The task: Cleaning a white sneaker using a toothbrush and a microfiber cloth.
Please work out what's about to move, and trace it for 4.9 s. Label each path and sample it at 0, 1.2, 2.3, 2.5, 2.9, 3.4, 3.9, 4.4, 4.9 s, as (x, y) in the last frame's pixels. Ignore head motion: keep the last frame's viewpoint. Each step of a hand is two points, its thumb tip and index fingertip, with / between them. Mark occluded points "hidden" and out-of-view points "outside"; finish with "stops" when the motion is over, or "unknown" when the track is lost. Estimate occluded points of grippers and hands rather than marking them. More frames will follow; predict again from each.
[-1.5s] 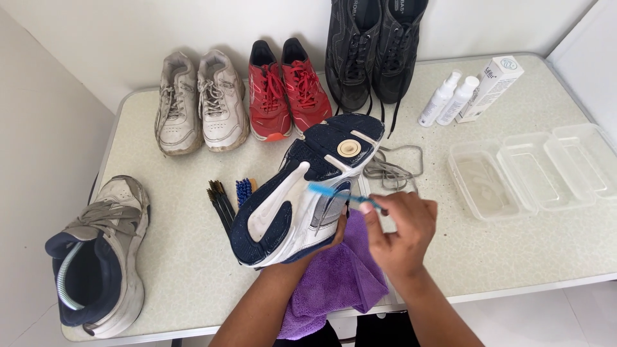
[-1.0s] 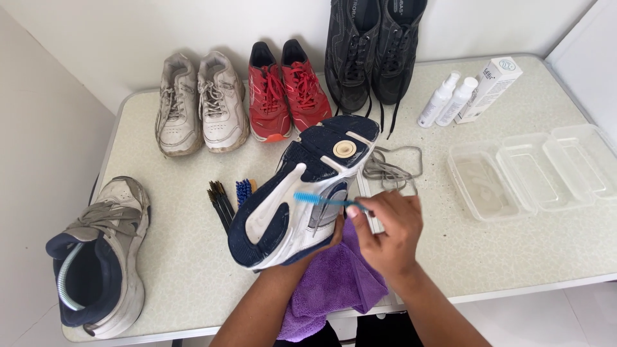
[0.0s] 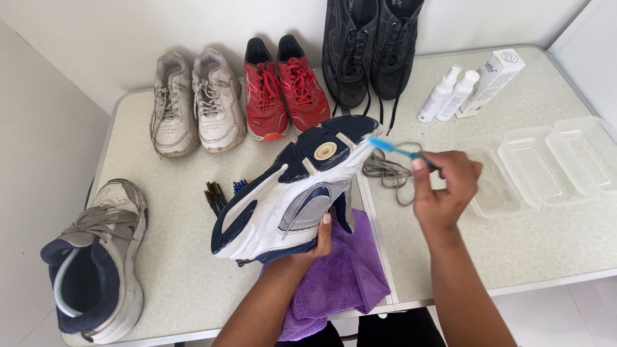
unlaced white and navy sneaker: (294, 191) (300, 193) (329, 185) (318, 186) (319, 193) (310, 193) (298, 186) (289, 179) (290, 178)
blue toothbrush: (405, 152) (416, 146) (399, 158) (407, 166) (395, 159) (385, 167) (365, 158) (352, 145) (348, 133)
left hand: (317, 218)/(284, 194) (318, 216)/(275, 198) (306, 186)/(312, 167) (287, 183)/(305, 169) (292, 188)/(311, 175) (292, 186)/(306, 177) (289, 186)/(303, 177) (270, 207)/(284, 198) (266, 213)/(280, 203)
right hand: (414, 157)/(418, 158) (423, 151)/(419, 153) (410, 161)/(410, 161) (418, 167)/(415, 167) (406, 162)/(403, 158) (395, 167)/(390, 162) (373, 158)/(371, 156) (361, 149)/(360, 149) (359, 137)/(355, 139)

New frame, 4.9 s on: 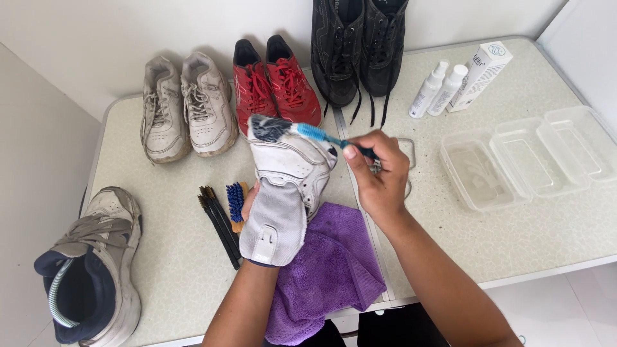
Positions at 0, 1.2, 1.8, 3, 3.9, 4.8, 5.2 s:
unlaced white and navy sneaker: (283, 183) (299, 187) (290, 183) (300, 186) (312, 195) (289, 200) (289, 197)
blue toothbrush: (335, 141) (366, 159) (367, 169) (370, 164) (401, 182) (332, 184) (296, 213)
left hand: (260, 220)/(274, 209) (258, 219)/(273, 208) (264, 216)/(279, 205) (256, 219)/(272, 208) (287, 195)/(305, 181) (347, 195)/(330, 185) (345, 198)/(330, 192)
right hand: (347, 144)/(343, 147) (372, 161)/(370, 158) (373, 171)/(372, 171) (374, 164)/(370, 163) (409, 184)/(405, 183) (349, 181)/(356, 176) (317, 204)/(321, 197)

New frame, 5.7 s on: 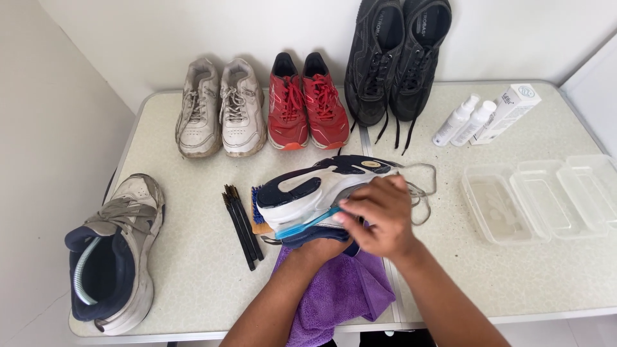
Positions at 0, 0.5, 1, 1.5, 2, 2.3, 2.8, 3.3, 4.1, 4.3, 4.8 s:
unlaced white and navy sneaker: (313, 198) (318, 198) (321, 195) (315, 195) (304, 195) (304, 195) (306, 198) (330, 206) (331, 207) (318, 202) (286, 203)
blue toothbrush: (316, 221) (366, 191) (370, 190) (367, 185) (360, 193) (368, 190) (374, 200) (402, 215) (411, 243) (420, 242) (398, 225)
left hand: (365, 213)/(347, 200) (366, 230)/(346, 210) (357, 204)/(351, 209) (354, 207)/(348, 197) (305, 215)/(314, 204) (310, 215)/(312, 202) (344, 222)/(337, 203) (357, 261)/(347, 208) (366, 259)/(376, 253) (359, 250)/(365, 241) (352, 236)/(351, 221)
right hand: (337, 210)/(341, 206) (378, 189)/(386, 190) (383, 190)/(390, 192) (371, 189)/(376, 183) (366, 196)/(375, 187) (375, 193)/(382, 192) (380, 200)/(393, 199) (410, 216)/(423, 214) (428, 245)/(449, 247) (433, 244)/(453, 247) (411, 229)/(428, 235)

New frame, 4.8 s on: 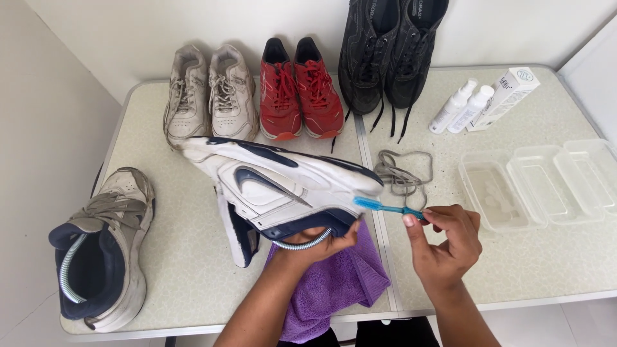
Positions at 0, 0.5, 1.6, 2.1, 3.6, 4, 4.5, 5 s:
unlaced white and navy sneaker: (280, 191) (274, 193) (277, 181) (290, 178) (322, 180) (324, 181) (337, 192) (338, 192)
blue toothbrush: (393, 209) (388, 206) (405, 209) (387, 198) (398, 187) (390, 175) (391, 164) (385, 157)
left hand: (347, 222)/(346, 207) (347, 213)/(347, 204) (350, 222)/(335, 216) (355, 229)/(339, 236) (338, 243)/(325, 239) (340, 249)/(325, 243) (342, 265)/(334, 252) (339, 264)/(326, 252)
right hand: (406, 213)/(423, 219) (406, 212)/(422, 217) (420, 211)/(434, 217) (404, 199)/(417, 203) (418, 181)/(429, 180) (406, 173)/(418, 171) (404, 165)/(415, 163) (396, 159)/(407, 158)

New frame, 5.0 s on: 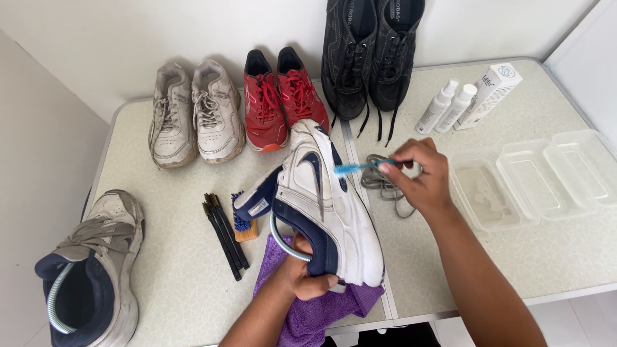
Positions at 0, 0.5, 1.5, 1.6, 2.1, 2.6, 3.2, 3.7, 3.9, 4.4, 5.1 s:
unlaced white and navy sneaker: (323, 204) (314, 193) (302, 186) (304, 188) (314, 192) (311, 191) (251, 179) (228, 185) (214, 187) (222, 181) (271, 183)
blue toothbrush: (368, 166) (374, 175) (345, 150) (352, 155) (326, 134) (334, 132) (370, 199) (363, 174) (337, 194) (307, 198) (344, 200)
purple microfiber cloth: (319, 304) (319, 304) (319, 304) (319, 304) (319, 304) (319, 304) (319, 304) (319, 304) (319, 304) (319, 304) (310, 294)
left hand: (328, 278)/(315, 266) (345, 271)/(339, 271) (350, 254)/(327, 251) (351, 253)/(326, 251) (351, 257)/(348, 243) (353, 262)/(345, 253) (314, 225)/(304, 231) (290, 216)/(284, 217) (279, 213)/(272, 209) (281, 213)/(274, 207) (310, 235)/(293, 242)
right hand: (379, 168)/(390, 166) (384, 171)/(400, 168) (362, 142)/(379, 142) (369, 146)/(386, 146) (346, 129)/(372, 132) (353, 132)/(379, 137) (383, 194)/(396, 193) (385, 193)/(381, 194) (356, 203)/(353, 201) (316, 197)/(317, 196) (320, 298)/(330, 235)

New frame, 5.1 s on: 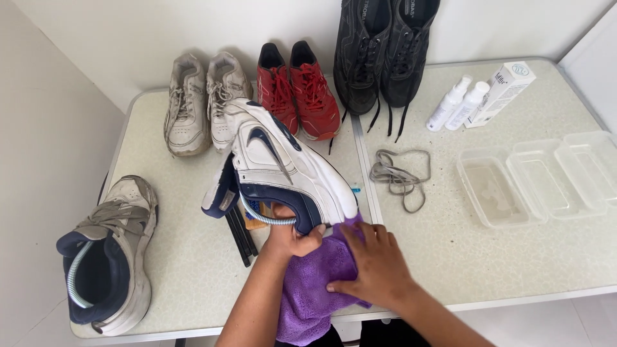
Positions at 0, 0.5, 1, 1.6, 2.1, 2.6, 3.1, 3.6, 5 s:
unlaced white and navy sneaker: (284, 171) (279, 162) (270, 165) (272, 167) (275, 168) (279, 165) (267, 171) (267, 169) (286, 168)
purple microfiber cloth: (323, 275) (408, 213) hidden (358, 249) (366, 241) (318, 227) hidden (264, 209) (277, 225)
left hand: (320, 223)/(304, 229) (317, 198)/(309, 206) (316, 203)/(312, 195) (311, 194)/(310, 191) (313, 196)/(311, 194) (325, 204)/(322, 206) (331, 216)/(318, 227) (333, 218)/(325, 228) (355, 234)/(334, 239)
right hand: (327, 286)/(339, 226) (431, 230)/(440, 218) (367, 241)/(361, 168) (385, 224)/(403, 182) (423, 207)/(411, 184) (349, 216)/(347, 186) (330, 200)/(313, 180) (331, 164)/(317, 160) (350, 172)/(338, 162)

